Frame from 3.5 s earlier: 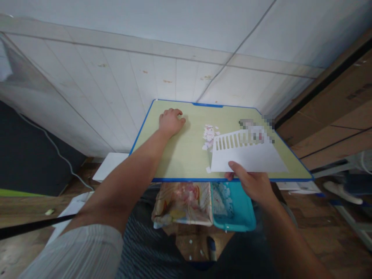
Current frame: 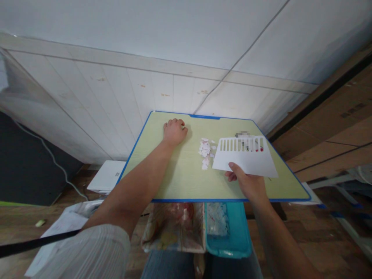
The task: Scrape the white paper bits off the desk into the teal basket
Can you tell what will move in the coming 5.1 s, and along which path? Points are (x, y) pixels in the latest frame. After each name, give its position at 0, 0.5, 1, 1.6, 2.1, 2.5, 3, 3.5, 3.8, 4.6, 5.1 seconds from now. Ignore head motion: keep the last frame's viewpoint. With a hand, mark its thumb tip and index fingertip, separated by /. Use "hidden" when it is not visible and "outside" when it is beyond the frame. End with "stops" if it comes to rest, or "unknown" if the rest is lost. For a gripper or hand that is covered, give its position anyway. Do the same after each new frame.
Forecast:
white slotted plastic scraper: (244, 157) (243, 157) (250, 158) (256, 162) (261, 171) (262, 175) (260, 178) (257, 177) (256, 177) (261, 178) (262, 176)
right hand: (226, 162)/(229, 174) (226, 163)/(229, 176) (229, 163)/(233, 177) (238, 165)/(239, 173) (240, 175)/(244, 189) (244, 182)/(251, 194) (241, 184)/(250, 200) (238, 183)/(247, 199) (237, 183)/(245, 199) (244, 186)/(253, 197) (243, 180)/(251, 189)

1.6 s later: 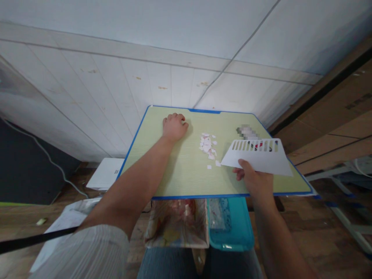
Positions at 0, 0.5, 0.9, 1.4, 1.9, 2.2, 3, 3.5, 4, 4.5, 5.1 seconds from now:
white slotted plastic scraper: (258, 157) (263, 166) (265, 170) (262, 173) (260, 172) (259, 171) (264, 173) (265, 170) (246, 158) (256, 170) (247, 168)
left hand: (184, 124)/(185, 122) (185, 124)/(186, 121) (185, 123)/(186, 121) (185, 123)/(186, 121) (185, 123)/(186, 121) (185, 123)/(186, 121) (184, 123)/(186, 121) (184, 123)/(186, 121) (181, 125)/(183, 123) (158, 142)/(156, 137) (159, 143)/(158, 137)
right hand: (239, 160)/(240, 168) (242, 170)/(246, 183) (246, 177)/(253, 189) (243, 179)/(253, 194) (240, 178)/(249, 193) (239, 178)/(247, 194) (246, 181)/(256, 191) (246, 175)/(253, 183) (227, 163)/(233, 177) (239, 176)/(246, 183) (235, 179)/(241, 183)

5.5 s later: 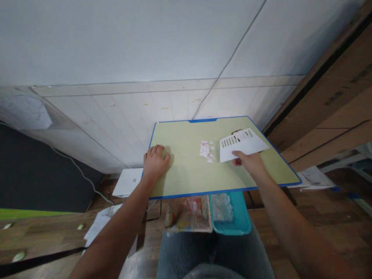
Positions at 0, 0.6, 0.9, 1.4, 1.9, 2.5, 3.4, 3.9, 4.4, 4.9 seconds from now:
white slotted plastic scraper: (242, 145) (211, 134) (228, 135) (223, 136) (208, 142) (220, 154) (245, 165) (246, 162) (210, 148) (220, 155)
pile of white paper bits: (206, 151) (208, 156) (204, 152) (202, 152) (195, 163) (202, 160) stops
right hand: (231, 151)/(235, 154) (207, 144)/(209, 144) (217, 144)/(220, 148) (213, 144)/(215, 147) (202, 151)/(207, 156) (207, 161)/(214, 168) (231, 174)/(240, 183) (230, 169)/(236, 174) (201, 156)/(205, 160) (210, 165)/(216, 171)

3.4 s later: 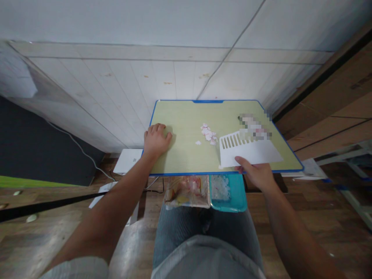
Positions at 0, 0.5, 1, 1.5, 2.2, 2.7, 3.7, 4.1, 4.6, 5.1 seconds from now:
white slotted plastic scraper: (248, 149) (249, 146) (213, 129) (223, 137) (246, 148) (218, 126) (245, 151) (249, 146) (231, 122) (224, 126)
left hand: (168, 133)/(166, 128) (168, 133)/(166, 128) (167, 134)/(166, 128) (168, 133)/(165, 128) (168, 133)/(165, 128) (168, 134)/(166, 128) (169, 143)/(168, 136) stops
right hand: (232, 157)/(240, 166) (231, 152)/(236, 158) (203, 136)/(206, 142) (211, 146)/(217, 154) (232, 155)/(238, 158) (207, 134)/(211, 138) (233, 159)/(239, 161) (233, 148)/(238, 153) (218, 129)/(221, 133) (214, 132)/(217, 137)

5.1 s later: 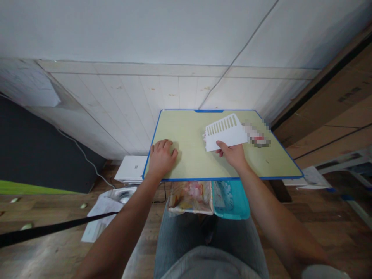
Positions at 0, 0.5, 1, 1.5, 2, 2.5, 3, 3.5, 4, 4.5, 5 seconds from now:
white slotted plastic scraper: (225, 133) (227, 135) (228, 141) (231, 144) (233, 146) (248, 153) (251, 160) (240, 151) (252, 151) (250, 148) (248, 154)
right hand: (216, 139)/(219, 144) (217, 143)/(219, 147) (218, 147)/(221, 153) (218, 151)/(223, 156) (221, 151)/(224, 158) (233, 159)/(237, 167) (238, 166)/(245, 175) (226, 157)/(231, 166) (236, 157)/(240, 167) (234, 154)/(236, 163) (234, 160)/(238, 170)

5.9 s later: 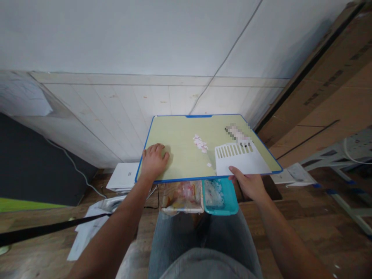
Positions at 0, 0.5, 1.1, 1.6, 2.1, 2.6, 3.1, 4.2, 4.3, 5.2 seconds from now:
white slotted plastic scraper: (240, 160) (238, 159) (232, 151) (233, 156) (234, 158) (234, 157) (237, 158) (232, 143) (233, 144) (229, 135)
right hand: (227, 166)/(232, 176) (226, 164)/(230, 176) (221, 156)/(224, 166) (222, 161)/(227, 173) (224, 161)/(228, 172) (223, 164)/(228, 174) (225, 161)/(230, 168) (220, 147)/(224, 154) (221, 148)/(225, 156) (218, 139)/(220, 143)

